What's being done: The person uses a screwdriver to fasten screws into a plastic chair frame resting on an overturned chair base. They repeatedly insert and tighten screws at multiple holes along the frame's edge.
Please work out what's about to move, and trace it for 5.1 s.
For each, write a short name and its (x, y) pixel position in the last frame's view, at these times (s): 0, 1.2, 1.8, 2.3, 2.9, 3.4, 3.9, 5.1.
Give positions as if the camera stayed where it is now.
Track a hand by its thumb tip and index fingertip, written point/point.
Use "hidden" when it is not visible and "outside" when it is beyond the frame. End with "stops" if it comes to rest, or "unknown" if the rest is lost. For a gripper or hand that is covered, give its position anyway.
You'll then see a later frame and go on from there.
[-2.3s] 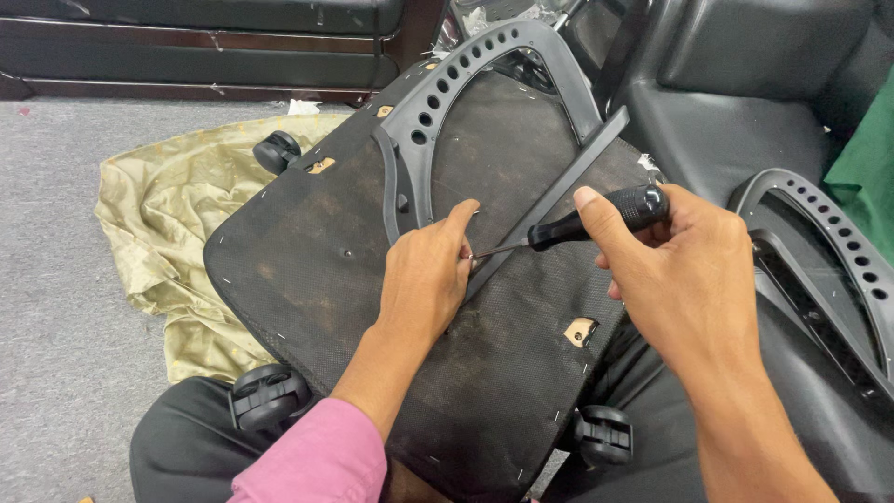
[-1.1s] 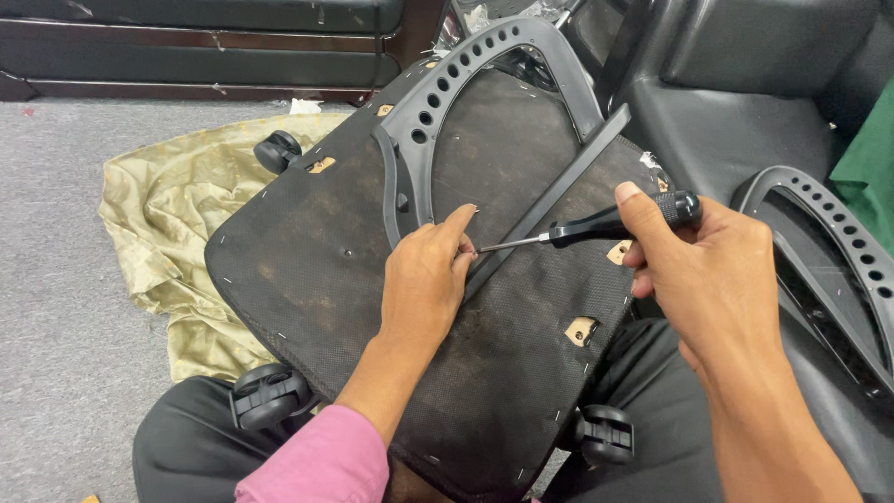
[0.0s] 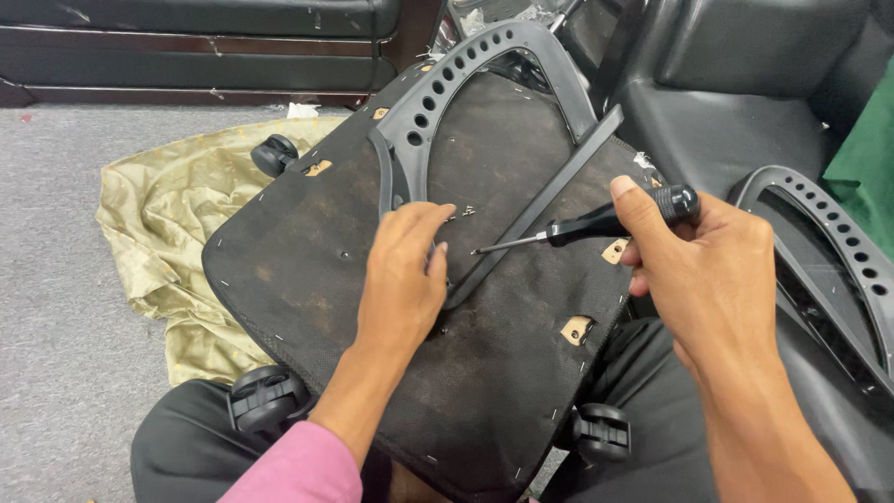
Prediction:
black-handled screwdriver: (587, 226) (584, 228) (559, 231) (547, 234) (558, 238) (577, 241) (581, 219) (578, 218)
small metal screw: (476, 251) (469, 270) (464, 277) (458, 279) (469, 275) (478, 272) (480, 267) (481, 275)
left hand: (441, 245)/(448, 206) (460, 273)/(435, 242) (469, 273)/(450, 243) (471, 270)/(447, 240) (483, 271)/(444, 232) stops
right hand: (621, 187)/(624, 228) (615, 188)/(624, 227) (578, 193)/(606, 228) (559, 200)/(594, 234) (570, 203)/(601, 238) (599, 210)/(629, 253) (610, 163)/(625, 221) (607, 153)/(623, 209)

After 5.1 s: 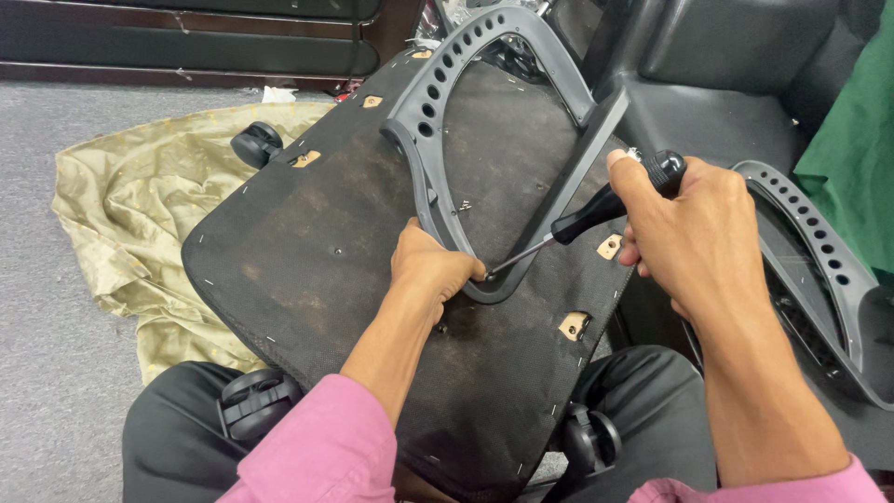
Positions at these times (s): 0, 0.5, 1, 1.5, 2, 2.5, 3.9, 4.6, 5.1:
black-handled screwdriver: (587, 218) (578, 224) (585, 260) (591, 260) (590, 240) (589, 242) (580, 241) (574, 267) (566, 261)
right hand: (619, 155)/(630, 210) (606, 219)/(619, 159) (621, 263)/(622, 235) (630, 249)/(632, 227) (627, 220)/(636, 207) (625, 213)/(636, 202) (609, 238)/(604, 189) (598, 293)/(615, 237) (576, 274)/(569, 221)

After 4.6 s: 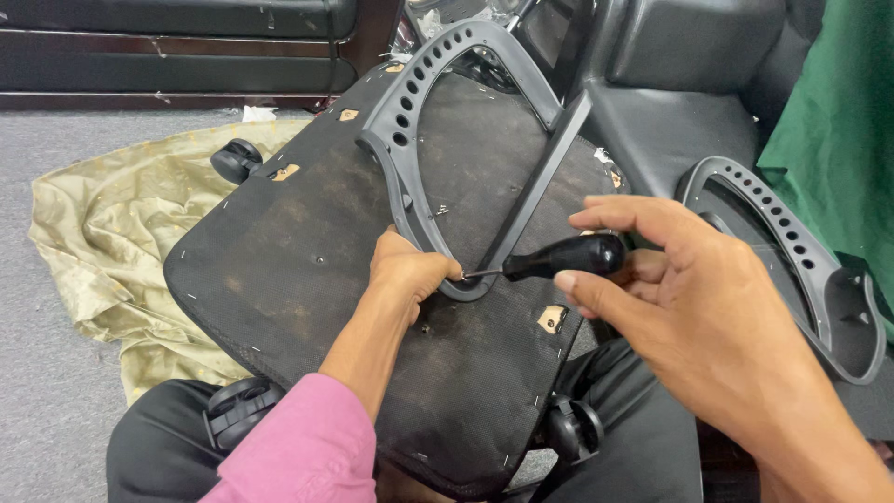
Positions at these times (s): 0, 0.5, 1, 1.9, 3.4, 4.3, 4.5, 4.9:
black-handled screwdriver: (548, 261) (536, 255) (528, 262) (537, 235) (466, 172) (562, 252) (586, 235) (558, 255)
left hand: (458, 273)/(427, 240) (459, 273)/(426, 242) (458, 273)/(423, 239) (455, 267)/(428, 239) (455, 265)/(444, 249) (454, 268)/(433, 242) stops
right hand: (570, 285)/(584, 231) (545, 267)/(538, 217) (562, 261)/(579, 240) (492, 245)/(527, 212) (434, 184)/(453, 190) (546, 261)/(552, 197) (583, 241)/(621, 172) (548, 260)/(584, 206)

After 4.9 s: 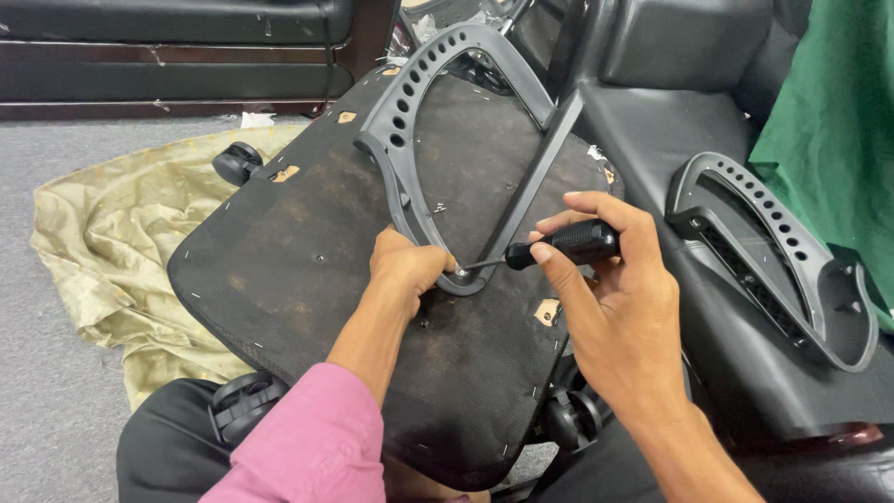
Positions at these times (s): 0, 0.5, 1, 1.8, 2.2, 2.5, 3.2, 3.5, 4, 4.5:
black-handled screwdriver: (549, 247) (545, 250) (539, 254) (537, 266) (522, 247) (516, 269) (525, 230) (516, 245) (519, 235) (521, 230)
right hand: (540, 252)/(573, 199) (532, 263)/(563, 201) (532, 271)/(545, 203) (536, 287)/(555, 225) (544, 243)/(553, 150) (526, 259)/(525, 238) (538, 198)/(549, 145) (536, 255)/(522, 183) (536, 231)/(533, 169) (527, 219)/(541, 151)

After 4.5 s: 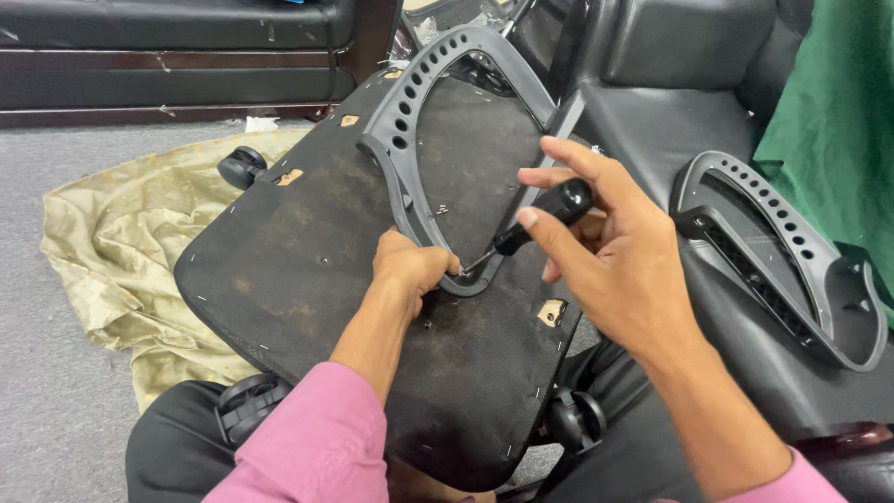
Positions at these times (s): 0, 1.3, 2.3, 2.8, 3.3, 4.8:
black-handled screwdriver: (521, 231) (511, 216) (491, 215) (499, 225) (513, 222) (519, 228)
right hand: (527, 219)/(541, 151) (544, 189)/(523, 140) (475, 231)/(493, 184) (517, 211)/(499, 162) (529, 187)/(526, 145) (527, 198)/(537, 165)

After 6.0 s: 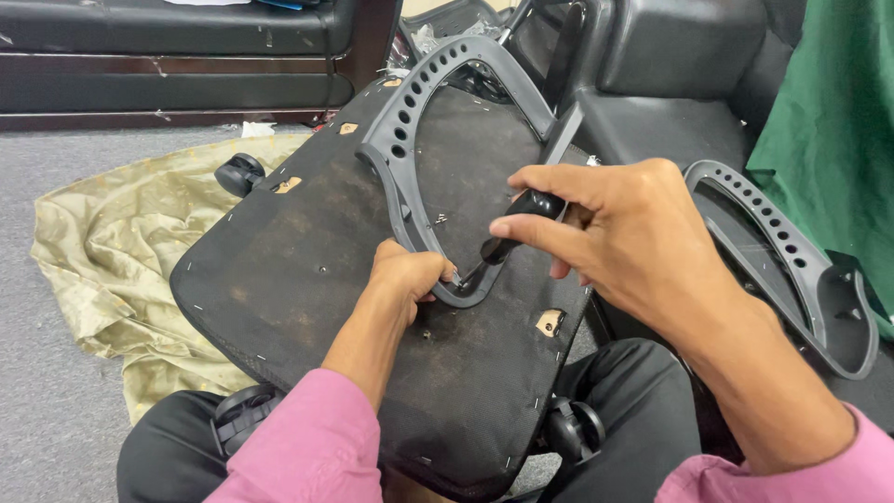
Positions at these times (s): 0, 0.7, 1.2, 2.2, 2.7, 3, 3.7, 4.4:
black-handled screwdriver: (514, 224) (516, 230) (512, 223) (554, 246) (524, 266) (505, 270) (491, 253) (530, 235)
gray plastic armrest frame with holes: (401, 165) (403, 164) (403, 165) (396, 175) (379, 187) (374, 186) (374, 191) (366, 173)
left hand: (448, 272)/(445, 266) (448, 273)/(443, 264) (446, 271)/(442, 264) (411, 237)/(407, 269) (412, 238)/(417, 298) (379, 190)/(391, 238) (404, 232)/(380, 250) (419, 233)/(419, 190)
right hand: (518, 229)/(531, 197) (534, 256)/(501, 229) (511, 220)/(517, 187) (571, 255)/(582, 240) (536, 278)/(538, 256) (520, 282)/(523, 259) (504, 262)/(511, 239) (571, 227)/(563, 218)

